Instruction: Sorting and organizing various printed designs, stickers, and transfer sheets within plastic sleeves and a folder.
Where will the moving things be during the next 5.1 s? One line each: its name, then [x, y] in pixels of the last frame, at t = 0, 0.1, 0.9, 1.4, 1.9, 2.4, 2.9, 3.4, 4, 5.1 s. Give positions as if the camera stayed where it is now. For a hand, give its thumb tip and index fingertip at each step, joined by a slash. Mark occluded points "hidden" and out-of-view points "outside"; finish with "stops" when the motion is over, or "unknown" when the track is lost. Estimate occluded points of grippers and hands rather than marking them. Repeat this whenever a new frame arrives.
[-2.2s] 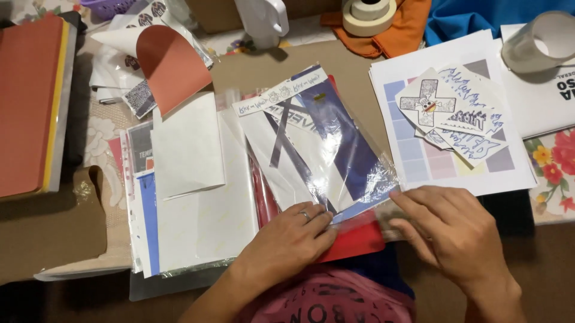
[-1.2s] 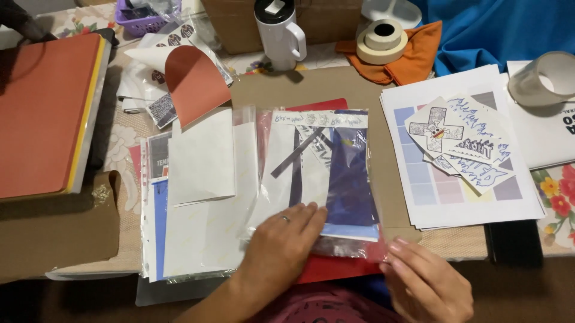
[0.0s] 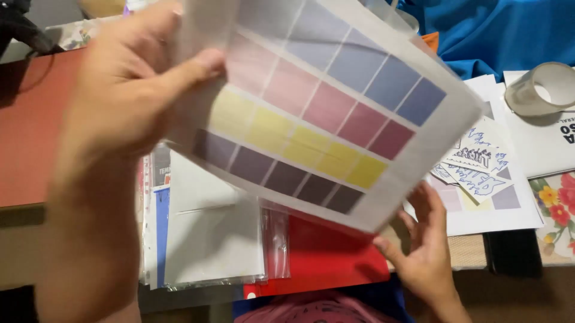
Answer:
clear bag with color chart and vinyl scraps: [319, 112] [336, 130] [340, 212] [348, 218] [344, 220] [344, 224] [347, 225] [351, 221] [348, 231] [352, 225]
salmon-red vinyl sheet: [200, 96] [200, 96] [198, 91] [200, 95] [221, 70] [257, 111] [296, 139] [352, 217] [350, 227] [350, 227]
small white sheet: [202, 187] [202, 187] [202, 187] [202, 187] [202, 187] [202, 187] [202, 187] [202, 187] [202, 187] [197, 164]
left hand: [222, 58]/[176, 68] [250, 92]/[258, 74] [194, 82]/[165, 66] [166, 72]/[170, 70] [172, 52]/[179, 19] [217, 48]/[245, 50] [290, 78]/[297, 79] [327, 146]/[342, 141] [324, 133]/[331, 129] [218, 200]/[214, 177]
right hand: [383, 240]/[419, 187] [406, 223]/[436, 184] [362, 200]/[366, 174] [315, 163]/[315, 151] [318, 157]/[324, 155] [324, 154]/[322, 144] [330, 152]/[326, 152] [330, 137]/[327, 124] [323, 199]/[326, 164] [312, 211]/[311, 161]

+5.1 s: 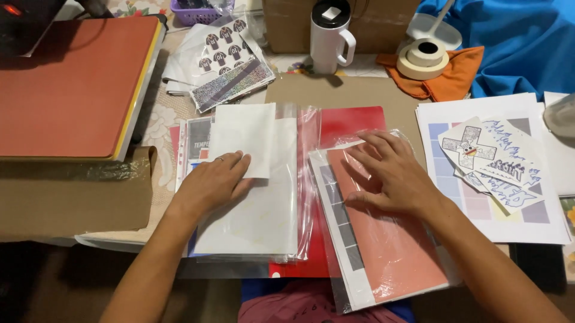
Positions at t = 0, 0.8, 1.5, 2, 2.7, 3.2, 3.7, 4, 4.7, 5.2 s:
clear bag with color chart and vinyl scraps: [382, 220] [382, 219] [383, 221] [383, 221] [381, 223] [351, 247] [99, 258] [68, 243] [91, 232] [149, 176]
salmon-red vinyl sheet: [388, 224] [388, 224] [388, 224] [388, 224] [388, 224] [352, 244] [94, 271] [63, 256] [88, 245] [149, 190]
small white sheet: [244, 141] [218, 75] [226, 61] stops
empty clear plastic sleeve: [270, 184] [270, 184] [270, 184] [270, 184] [270, 184] [270, 184] [270, 184] [261, 185] [306, 193] [335, 192]
left hand: [254, 180]/[249, 159] [167, 42]/[173, 63] [198, 71]/[165, 54] [261, 205]/[235, 166] [288, 287]/[276, 232] [338, 266]/[352, 249] [44, 317]/[84, 263] [49, 293]/[40, 252] [59, 266]/[57, 228] [127, 222]/[117, 189]
right hand: [345, 202]/[349, 154] [339, 278]/[329, 232] [381, 301]/[376, 263] [350, 309]/[337, 274] [396, 293]/[373, 256] outside/[354, 306] [274, 290]/[280, 239] [275, 258]/[252, 229] [391, 247]/[420, 232] [369, 200]/[371, 177]

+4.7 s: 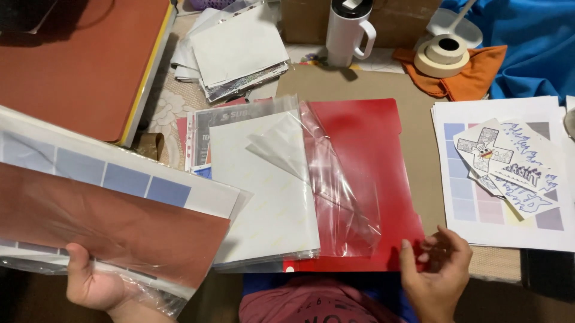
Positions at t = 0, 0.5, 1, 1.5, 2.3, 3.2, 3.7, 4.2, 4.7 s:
clear bag with color chart and vinyl scraps: [103, 214] [163, 159] [368, 182] [386, 176] [368, 181] stops
salmon-red vinyl sheet: [101, 226] [163, 173] [368, 184] [388, 177] [366, 183] stops
sleeve with white-backed navy sheet: [262, 187] [262, 187] [262, 187] [262, 187] [262, 187] [257, 175] [351, 156] [382, 162] [420, 147]
blue surfing Pikachu print: [203, 172] [203, 172] [203, 172] [203, 172] [203, 172] [203, 172] [203, 172] [203, 172] [252, 198]
empty clear plastic sleeve: [319, 184] [348, 184] hidden hidden hidden hidden hidden hidden hidden
left hand: [73, 246]/[68, 208] [141, 205]/[130, 171] [326, 174]/[321, 151] [334, 280]/[335, 232] [289, 275]/[280, 235] [205, 235]/[196, 217] [366, 281]/[337, 208] [361, 243]/[368, 239] [272, 277]/[268, 220]
right hand: [405, 241]/[435, 227] [384, 193]/[387, 170] [441, 202]/[438, 191] [381, 223]/[397, 172] [330, 184]/[323, 125] [274, 242]/[260, 234] [374, 230]/[381, 222] [427, 223]/[421, 229] [423, 227]/[438, 225]

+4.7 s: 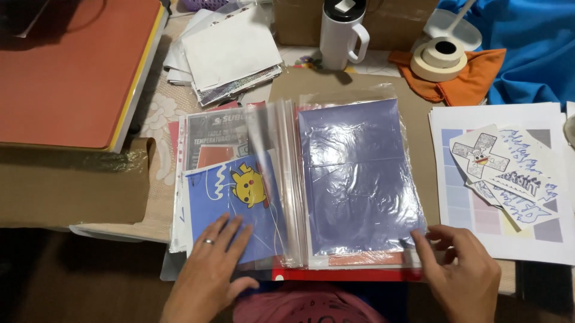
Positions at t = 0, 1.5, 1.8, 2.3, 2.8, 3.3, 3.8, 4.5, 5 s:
blue surfing Pikachu print: [232, 208] [389, 197] [407, 214] [510, 234] [324, 198] [295, 185] [336, 191] [329, 195] [334, 198]
bunch of clear binder sleeves: [270, 179] [307, 159] [323, 170] [338, 176] [352, 133] stops
left hand: [259, 285]/[254, 227] [307, 256]/[292, 215] [349, 279]/[333, 224] [370, 303]/[364, 238] [282, 216]/[271, 193] [238, 187]/[248, 167] [297, 144]/[319, 139] [219, 182]/[216, 160] [170, 224]/[161, 206]
right hand: [412, 237]/[428, 235] [399, 235]/[407, 229] [424, 246]/[446, 229] [472, 258]/[505, 252] [331, 239]/[322, 220] [377, 224]/[392, 195] [422, 241]/[425, 224] [328, 256]/[328, 209] [307, 266]/[301, 227]

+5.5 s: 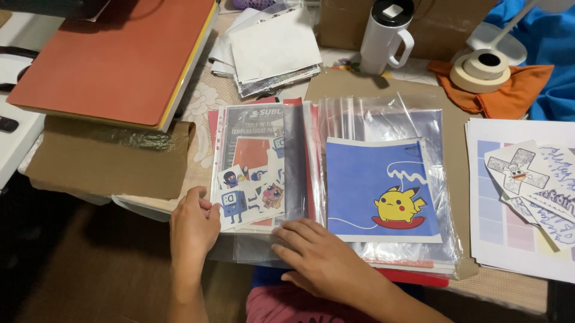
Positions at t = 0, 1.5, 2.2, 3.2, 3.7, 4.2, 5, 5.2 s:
blue surfing Pikachu print: [380, 190] [380, 190] [380, 190] [409, 180] [406, 190] [403, 188] [384, 186] [384, 186]
bunch of clear binder sleeves: [368, 121] [387, 155] [378, 178] [388, 182] stops
left hand: [215, 206]/[205, 190] [219, 204]/[217, 184] [219, 202]/[220, 184] [342, 247]/[333, 211] [398, 262]/[402, 265] [425, 248]/[436, 239] [401, 258]/[389, 204] [392, 266]/[381, 218]
right hand: [282, 276]/[275, 247] [442, 247]/[438, 254] [322, 246]/[327, 223] [443, 189]/[476, 166] [461, 200]/[464, 182] [446, 205]/[443, 185] [430, 205]/[440, 176] [377, 213]/[370, 186]

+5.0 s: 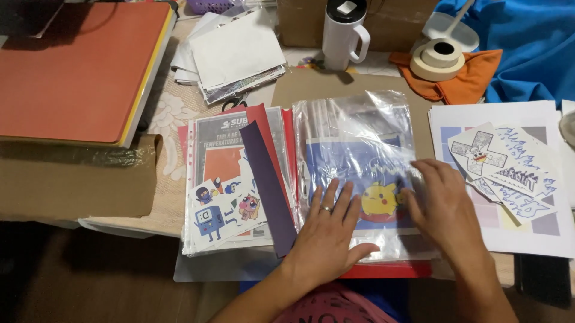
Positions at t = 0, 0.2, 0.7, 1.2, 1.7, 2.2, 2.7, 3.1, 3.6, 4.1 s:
purple and red vinyl strips: [269, 186] [269, 186] [265, 179] [262, 166] [353, 165] [377, 184] [378, 176] stops
clear sleeve of cartoon stickers: [229, 197] [229, 197] [229, 197] [229, 197] [229, 197] [241, 184] [235, 185] [235, 182] [232, 174] [231, 162]
left hand: [379, 249]/[364, 197] [371, 259]/[358, 212] [304, 232]/[271, 199] [273, 207]/[271, 192] [370, 270]/[356, 225] [229, 232]/[201, 209] [213, 226]/[182, 202] [203, 221]/[200, 202] [192, 215]/[186, 193] [192, 238]/[188, 194]
right hand: [403, 195]/[410, 166] [353, 207]/[344, 182] [320, 206]/[313, 181] [318, 202]/[311, 182] [350, 179]/[355, 158] [361, 184]/[375, 153] [277, 216]/[278, 163] [273, 231]/[280, 168] [284, 183]/[299, 134] [293, 156]/[306, 120]

